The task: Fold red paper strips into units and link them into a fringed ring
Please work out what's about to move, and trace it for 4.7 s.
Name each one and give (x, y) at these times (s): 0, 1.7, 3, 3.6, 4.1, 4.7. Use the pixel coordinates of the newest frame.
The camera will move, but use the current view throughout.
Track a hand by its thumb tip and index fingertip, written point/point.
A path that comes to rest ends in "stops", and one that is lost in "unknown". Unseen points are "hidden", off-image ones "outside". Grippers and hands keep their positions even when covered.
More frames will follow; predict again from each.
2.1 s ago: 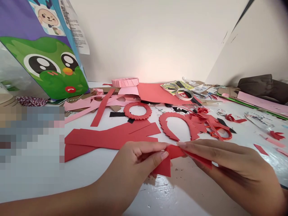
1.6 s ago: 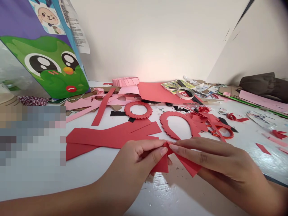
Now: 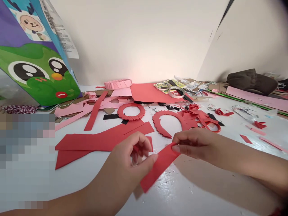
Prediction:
red paper strip with folds: (161, 164) (156, 196) (150, 203) (154, 164) stops
metal craft knife: hidden (178, 170) (169, 167) (167, 169) stops
left hand: (155, 152)/(147, 157) (157, 157)/(161, 166) (144, 163)/(151, 176) (153, 182)/(151, 199) (158, 182)/(154, 192) (155, 185)/(152, 197)
right hand: (170, 144)/(184, 157) (219, 177)/(184, 169) (211, 182)/(172, 163) (205, 192)/(171, 171) (204, 186)/(170, 168) (205, 186)/(169, 169)

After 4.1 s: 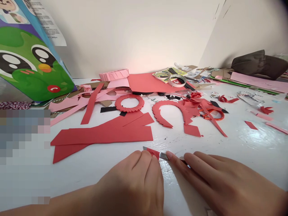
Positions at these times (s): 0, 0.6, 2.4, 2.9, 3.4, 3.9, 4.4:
red paper strip with folds: (154, 154) (155, 155) hidden (151, 154) (151, 154) (151, 154) (163, 152)
right hand: (205, 174)/(170, 158) (207, 173)/(169, 158) (202, 178)/(173, 167) (201, 174)/(169, 159) (198, 179)/(169, 162) (212, 184)/(176, 161) unknown

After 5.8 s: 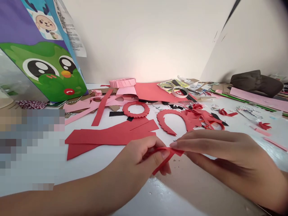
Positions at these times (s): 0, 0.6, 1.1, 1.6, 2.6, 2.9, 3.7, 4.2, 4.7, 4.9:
red paper strip with folds: (169, 155) (169, 155) (171, 160) (173, 161) (172, 163) (171, 156) (169, 151) (170, 145) (170, 145) (173, 150)
left hand: (171, 149)/(167, 164) (168, 145)/(163, 163) (175, 155)/(166, 171) (172, 153)/(163, 172) (171, 148)/(166, 155) (173, 143)/(167, 151) (170, 147)/(168, 156) (173, 144)/(174, 156) (172, 149)/(169, 158) (173, 153)/(169, 161)
right hand: (185, 147)/(169, 153) (192, 160)/(171, 161) (170, 157)/(171, 162) (171, 159)/(170, 163) unknown

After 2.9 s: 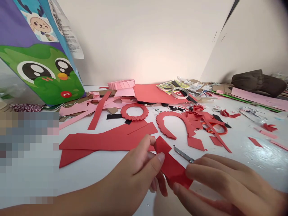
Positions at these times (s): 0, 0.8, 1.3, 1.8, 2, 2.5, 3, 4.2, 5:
red paper strip with folds: (171, 164) (169, 157) (170, 151) (170, 151) (173, 157) (175, 153) (169, 154) (175, 171) (174, 171)
left hand: (172, 150)/(167, 157) (170, 154)/(167, 164) (173, 150)/(174, 164) (172, 155)/(168, 166) (173, 160)/(168, 170) (173, 153)/(171, 161) (163, 145)/(165, 157) (179, 167)/(173, 175) (175, 157)/(170, 170)
right hand: (193, 183)/(172, 190) (176, 159)/(176, 167) (171, 148)/(181, 163) (171, 152)/(177, 159) (169, 150)/(174, 158) (173, 145)/(184, 161) (171, 152)/(180, 167) (169, 158)/(174, 169) (168, 162)/(176, 168)

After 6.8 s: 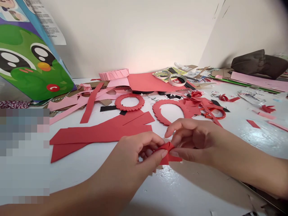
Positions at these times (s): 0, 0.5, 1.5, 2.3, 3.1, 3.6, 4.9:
red paper strip with folds: (169, 154) (168, 153) (171, 166) (175, 165) (170, 156) (177, 163) (166, 148)
left hand: (167, 150)/(170, 156) (170, 151)/(169, 164) (170, 160)/(164, 170) (174, 156)/(167, 169) (171, 147)/(157, 161) (175, 152)/(166, 174) (169, 139)/(165, 151)
right hand: (167, 153)/(165, 141) (169, 156)/(166, 141) (163, 147)/(172, 159) (163, 146)/(186, 164) (166, 140)/(189, 158) (167, 144)/(180, 165) (169, 140)/(164, 133)

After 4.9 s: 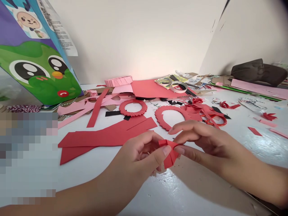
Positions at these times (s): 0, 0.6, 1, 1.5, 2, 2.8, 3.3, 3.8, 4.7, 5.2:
red paper strip with folds: (170, 152) (177, 167) (171, 150) (175, 168) (179, 162) (182, 171) (177, 164) (176, 174) (175, 174) (174, 178)
left hand: (173, 144)/(168, 156) (173, 151)/(170, 170) (166, 138)/(159, 166) (176, 150)/(173, 166) (171, 157)/(164, 164) (176, 160)/(167, 170) (169, 150)/(166, 168) (172, 152)/(172, 173) (178, 158)/(178, 173) (175, 158)/(173, 174)
right hand: (172, 145)/(167, 138) (174, 148)/(170, 141) (172, 148)/(167, 132) (173, 145)/(169, 139) (174, 143)/(177, 153) (170, 150)/(179, 165) (174, 151)/(169, 156) (174, 160)/(175, 164) (172, 171)/(177, 158) (171, 173)/(176, 158)

